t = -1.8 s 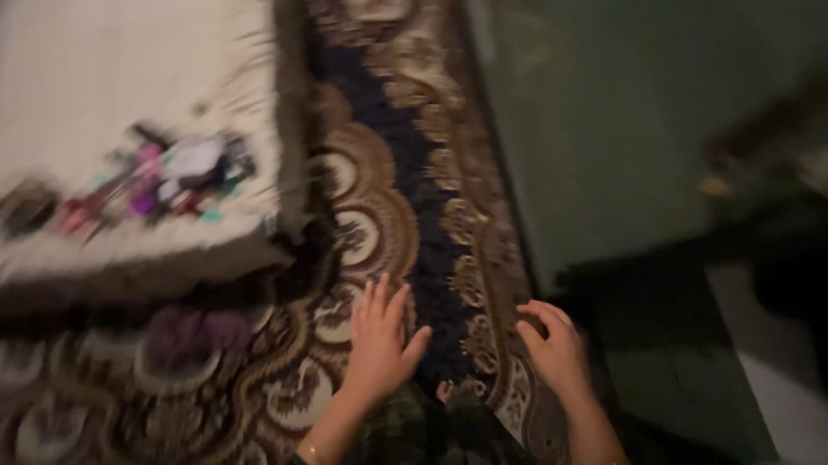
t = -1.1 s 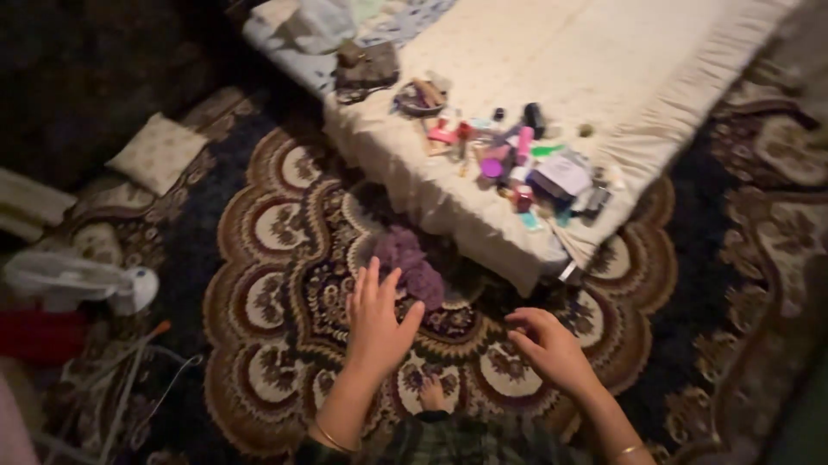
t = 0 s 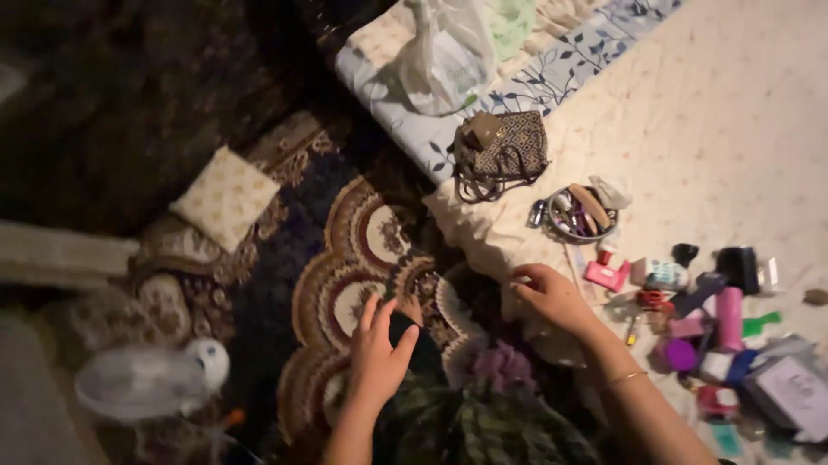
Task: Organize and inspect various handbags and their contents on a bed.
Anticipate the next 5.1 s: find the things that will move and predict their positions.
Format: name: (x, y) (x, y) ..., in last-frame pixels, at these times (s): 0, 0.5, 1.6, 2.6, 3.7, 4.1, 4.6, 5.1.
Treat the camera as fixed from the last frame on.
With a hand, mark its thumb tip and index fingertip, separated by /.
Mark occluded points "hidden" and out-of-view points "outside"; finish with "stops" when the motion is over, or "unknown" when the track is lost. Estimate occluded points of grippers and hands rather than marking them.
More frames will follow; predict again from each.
small brown leather wallet: (481, 130) (481, 130) (462, 124) (508, 117) (562, 132) (564, 112) (568, 83) (572, 51)
left hand: (415, 327)/(393, 296) (427, 174)/(418, 156) (456, 136)/(451, 139) (493, 141)/(497, 145) (493, 154)/(495, 155) (485, 161)/(485, 158) (482, 166)/(483, 163) (480, 170)/(480, 167)
right hand: (515, 290)/(511, 279) (486, 188)/(485, 188) (500, 135)/(503, 141) (506, 203)/(521, 197) (550, 163)/(556, 168) (542, 112)/(543, 99) (536, 119)/(537, 119) (536, 129)/(538, 131)

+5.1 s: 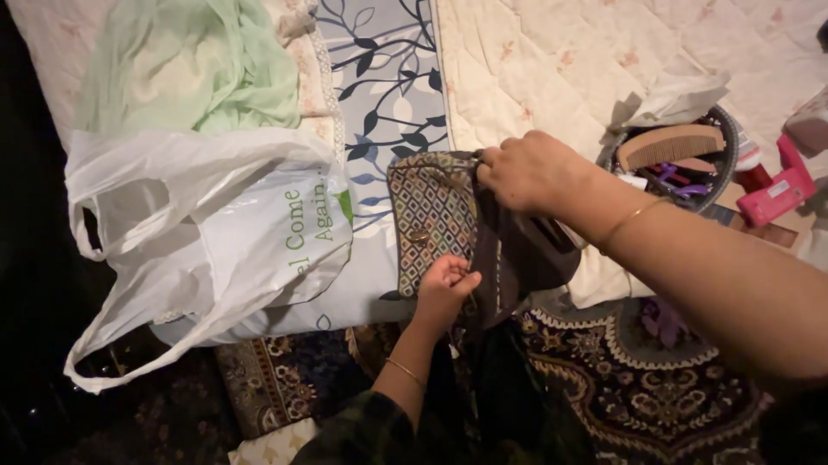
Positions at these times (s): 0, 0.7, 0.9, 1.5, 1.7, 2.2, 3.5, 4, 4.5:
diamond-patterned handbag with brown straps: (459, 232) (453, 238) (449, 243) (446, 246) stops
left hand: (479, 279)/(471, 270) (474, 275)/(465, 266) (470, 269)/(465, 262) (476, 231)/(458, 235) (474, 213)/(451, 232) (457, 230)/(453, 220) (452, 236)/(445, 227) (434, 221)/(424, 189) (443, 266)/(417, 241)
right hand: (497, 183)/(497, 176) (488, 192)/(489, 185) (484, 233)/(490, 220) (493, 272)/(498, 244) (467, 237)/(478, 230) (466, 242)/(465, 234) (465, 269)/(476, 250) (477, 324)/(485, 322) (465, 263)/(482, 233)

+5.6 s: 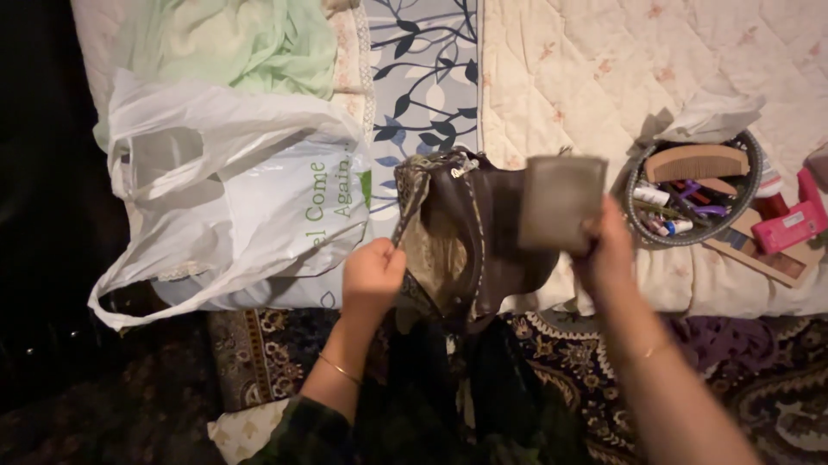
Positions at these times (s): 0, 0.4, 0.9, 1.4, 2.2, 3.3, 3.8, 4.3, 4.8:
diamond-patterned handbag with brown straps: (455, 238) (448, 233) (449, 228) (458, 223) (453, 222) (473, 209) (468, 213) (470, 213) (455, 223)
left hand: (398, 249)/(388, 264) (397, 247)/(387, 261) (430, 297)/(439, 324) (452, 315)/(460, 320) (459, 291)/(466, 303) (445, 257)/(436, 244) (440, 262)/(432, 249) (444, 261)/(435, 254) (424, 264)/(416, 251)
right hand: (580, 222)/(574, 187) (450, 302)/(436, 260) (464, 313)/(469, 308) (491, 290)/(484, 282) (490, 156)/(499, 147) (476, 250)/(460, 225) (447, 251)/(450, 237) (441, 231)/(455, 236) (513, 237)/(534, 218)

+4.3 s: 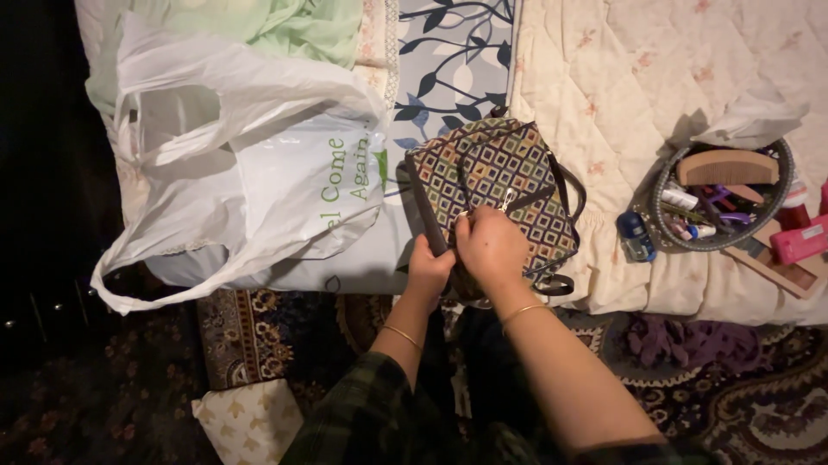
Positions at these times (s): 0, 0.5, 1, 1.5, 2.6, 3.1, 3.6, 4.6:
diamond-patterned handbag with brown straps: (489, 200) (471, 210) (473, 221) (472, 231) (404, 332) (440, 318) outside outside
left hand: (456, 249)/(446, 241) (435, 251)/(426, 236) (420, 265)/(419, 247) (412, 268)/(422, 240) (268, 463)/(317, 464) (308, 293)/(341, 292) (554, 411)/(535, 380) outside
right hand: (460, 217)/(473, 223) (532, 229)/(553, 210) (546, 224)/(525, 232) (604, 219)/(592, 218) (433, 255)/(412, 265) (524, 402)/(501, 385) unknown

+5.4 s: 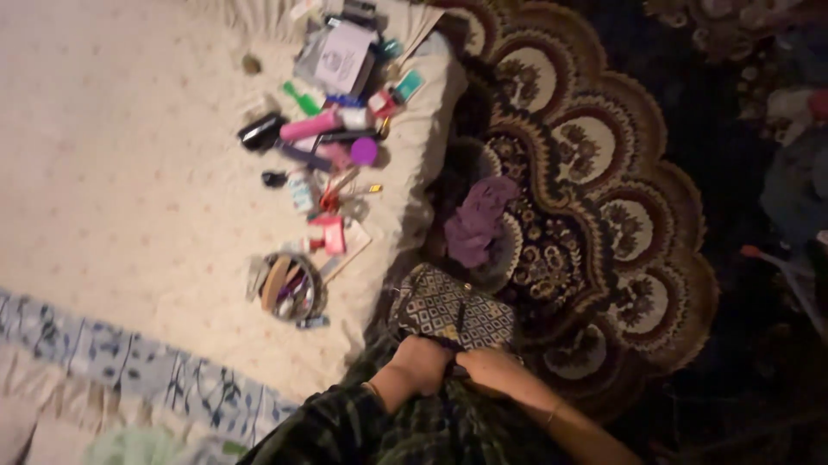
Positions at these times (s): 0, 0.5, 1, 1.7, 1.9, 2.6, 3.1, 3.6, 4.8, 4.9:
diamond-patterned handbag with brown straps: (453, 310) (546, 113) outside outside outside outside outside outside outside outside
left hand: (435, 381)/(442, 369) (542, 81)/(510, 51) outside outside outside outside outside outside outside outside
right hand: (465, 373)/(466, 367) (534, 133)/(549, 134) outside outside outside outside outside outside outside outside

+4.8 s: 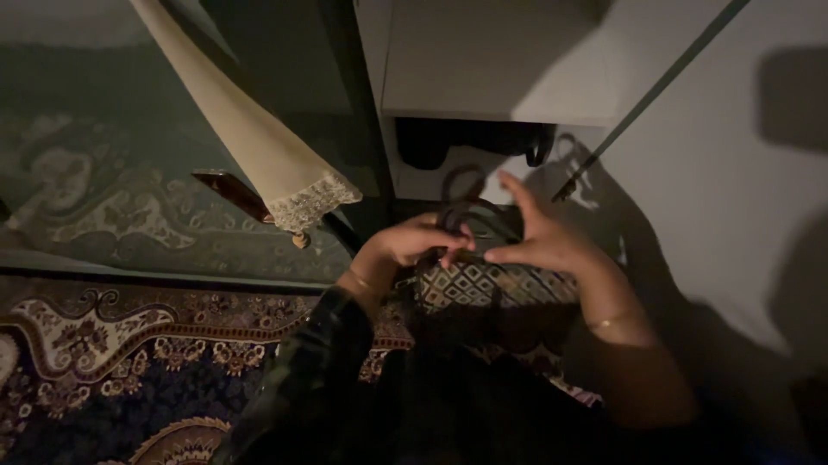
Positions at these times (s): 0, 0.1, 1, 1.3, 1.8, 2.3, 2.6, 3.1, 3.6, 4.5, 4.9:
diamond-patterned handbag with brown straps: (494, 300) (498, 309) (504, 264) (509, 256) (513, 252) (495, 259) (473, 253) (489, 269) (480, 272) (452, 277) (470, 310)
left hand: (461, 239)/(471, 244) (479, 239)/(488, 244) (441, 259)/(479, 263) (447, 258)/(471, 254) (453, 248)/(460, 240) (440, 268)/(440, 232) (427, 272)/(419, 228) (419, 253)/(436, 240) (411, 253)/(439, 248) (428, 257)/(448, 257) (431, 291)/(443, 281)
right hand: (493, 249)/(511, 169) (488, 261)/(479, 221) (587, 185)/(595, 212) (629, 185)/(633, 210) (645, 179)/(634, 186) (611, 201)/(600, 197) (598, 256)/(596, 262) (662, 223)/(638, 238) (631, 229)/(607, 237) (439, 357)/(422, 348) (513, 256)/(497, 265)

